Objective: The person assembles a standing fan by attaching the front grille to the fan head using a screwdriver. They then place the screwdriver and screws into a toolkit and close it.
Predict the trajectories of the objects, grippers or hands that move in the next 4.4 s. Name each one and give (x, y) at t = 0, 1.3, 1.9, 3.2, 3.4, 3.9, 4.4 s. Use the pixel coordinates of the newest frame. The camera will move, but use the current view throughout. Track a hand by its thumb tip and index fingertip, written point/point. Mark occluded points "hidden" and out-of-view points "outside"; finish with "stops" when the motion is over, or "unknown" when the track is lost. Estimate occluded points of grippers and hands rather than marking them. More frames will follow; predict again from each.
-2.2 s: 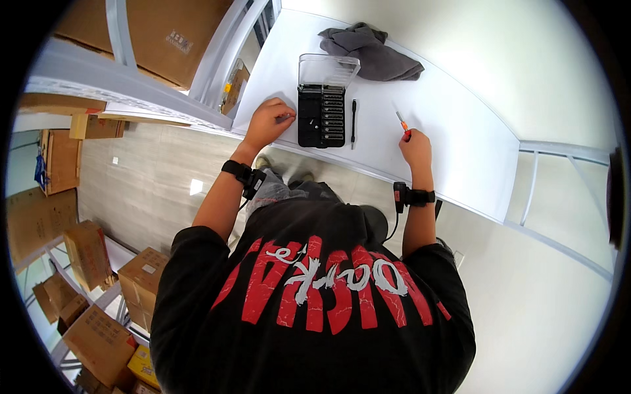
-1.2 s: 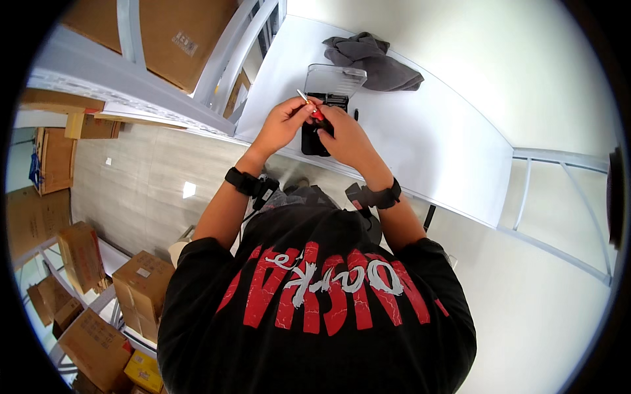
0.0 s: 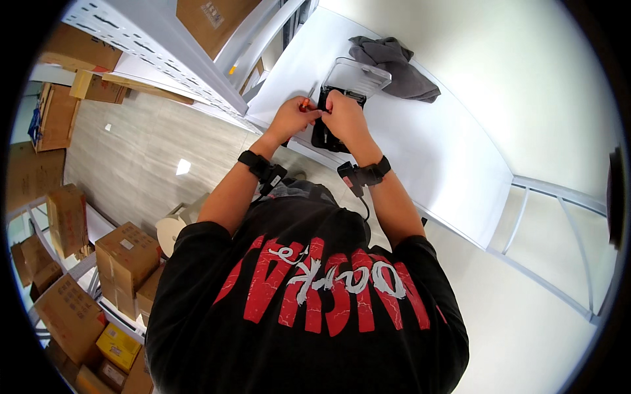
red and black screwdriver: (301, 112) (314, 106) (314, 106) (318, 110) (319, 108) hidden hidden
left hand: (319, 112)/(314, 112) (334, 128)/(314, 109) (332, 131)/(313, 107) (324, 136)/(315, 110) (325, 134)/(316, 110) (329, 134)/(317, 109) (332, 139)/(317, 109)
right hand: (323, 113)/(330, 107) (340, 113)/(342, 101) (337, 114)/(343, 102) (338, 120)/(345, 116) (337, 125)/(345, 121) (336, 131)/(342, 127) (338, 133)/(342, 129)

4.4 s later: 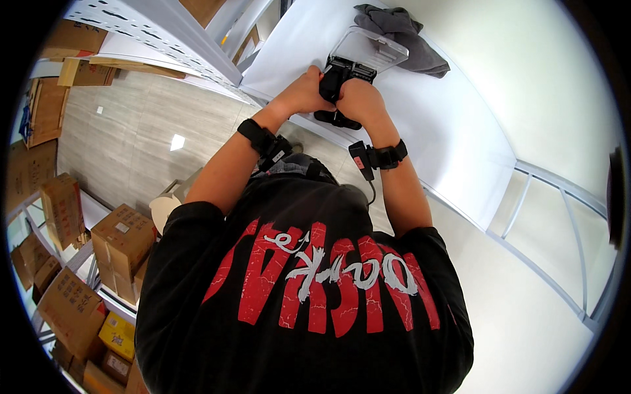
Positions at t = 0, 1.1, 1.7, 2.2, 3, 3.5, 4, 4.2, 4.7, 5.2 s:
red and black screwdriver: hidden hidden hidden hidden hidden (316, 83) (326, 91) (324, 92) (321, 90) (346, 109)
left hand: (334, 110)/(318, 79) (334, 105)/(317, 76) (336, 100)/(316, 77) (338, 100)/(318, 78) (337, 98)/(319, 76) (324, 79)/(320, 70) (334, 83)/(325, 75) (335, 83)/(325, 74) (324, 92)/(319, 78) (334, 79)/(339, 72)
right hand: (340, 104)/(344, 100) (339, 83)/(351, 83) (337, 84)/(349, 85) (343, 80)/(351, 78) (343, 77)/(351, 77) (350, 81)/(356, 81) (358, 92)/(364, 92) (361, 98)/(367, 98) (348, 113)/(353, 111) (338, 123)/(341, 102)

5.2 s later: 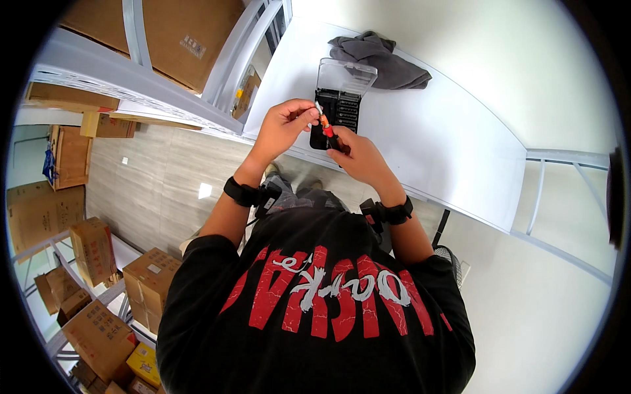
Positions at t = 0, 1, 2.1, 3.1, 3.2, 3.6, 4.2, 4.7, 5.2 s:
red and black screwdriver: (333, 139) (350, 125) (315, 128) (396, 133) (405, 135) (386, 129) (361, 137) (363, 133) (339, 123)
left hand: (315, 115)/(320, 108) (320, 95)/(327, 96) (319, 118)/(317, 105) (324, 81)/(322, 75) (322, 82)/(320, 76) (318, 82)/(314, 75) (328, 83)/(322, 64) (334, 124)/(325, 124) (310, 112)/(308, 121)
right hand: (329, 153)/(329, 133) (347, 141)/(346, 123) (314, 157)/(312, 136) (416, 150)/(412, 140) (421, 150)/(417, 138) (404, 137)/(401, 127) (373, 147)/(372, 137) (371, 148)/(374, 137) (338, 143)/(338, 133)

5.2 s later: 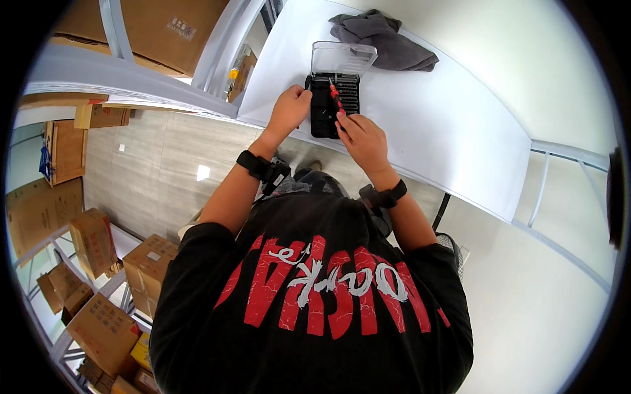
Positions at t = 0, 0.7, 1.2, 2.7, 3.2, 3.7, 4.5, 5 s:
red and black screwdriver: (339, 105) (330, 106) (330, 105) (322, 111) (318, 112) (318, 110) (330, 107) (346, 109)
thin black extension shaft: (307, 87) (308, 98) (306, 94) (301, 95) (302, 98) (302, 99) (297, 94) (295, 95)
left hand: (309, 93)/(306, 103) (328, 105)/(305, 106) (329, 107)/(306, 104) (313, 96)/(313, 95) (318, 101)/(312, 93) (318, 102)/(314, 90) (309, 92)/(310, 91) (302, 94)/(297, 88)
right hand: (338, 126)/(339, 115) (336, 139)/(336, 118) (332, 138)/(335, 116) (325, 139)/(325, 128) (318, 144)/(317, 129) (318, 142)/(315, 126) (342, 132)/(337, 119) (359, 133)/(354, 119)

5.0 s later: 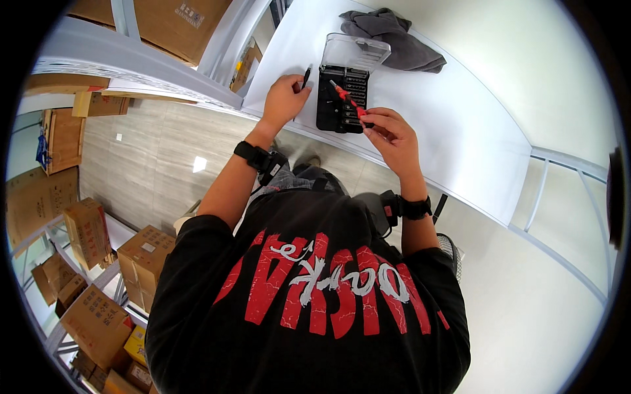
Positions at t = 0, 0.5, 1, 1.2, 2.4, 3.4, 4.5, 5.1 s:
red and black screwdriver: (355, 105) (395, 107) (399, 111) (395, 108) (392, 107) stops
left hand: (309, 88)/(304, 82) (310, 86)/(303, 71) (311, 76)/(305, 59) (307, 91)/(302, 77) (336, 100)/(330, 95) (341, 76)/(339, 54) (328, 133)/(332, 124) (330, 126)/(332, 117)
right hand: (366, 131)/(363, 116) (403, 140)/(405, 125) (397, 135)/(397, 125) (392, 135)/(392, 127) (385, 134)/(387, 126) (378, 136)/(384, 123) stops

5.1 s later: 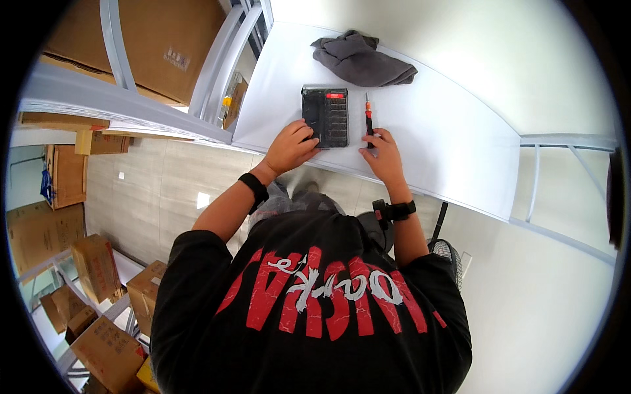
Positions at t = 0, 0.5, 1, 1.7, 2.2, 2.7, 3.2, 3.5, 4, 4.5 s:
black toolkit case with clear lid: (325, 117) (327, 112) (320, 104) stops
red and black screwdriver: (369, 123) (351, 124) (341, 116) stops
left hand: (315, 151)/(315, 143) (311, 145)/(314, 130) (309, 138)/(313, 120) (305, 137)/(314, 118) (296, 121)/(294, 102) (299, 129)/(294, 109) (297, 125)/(298, 116) (297, 126)/(295, 118) (297, 127)/(294, 118) (297, 124)/(293, 113)
right hand: (361, 151)/(364, 139) (343, 150)/(345, 133) (331, 140)/(339, 126) (328, 135)/(341, 124) (328, 134)/(342, 122) (327, 135)/(341, 121) (329, 131)/(343, 123) (330, 135)/(343, 126) (331, 135)/(344, 130) (333, 130)/(347, 129)

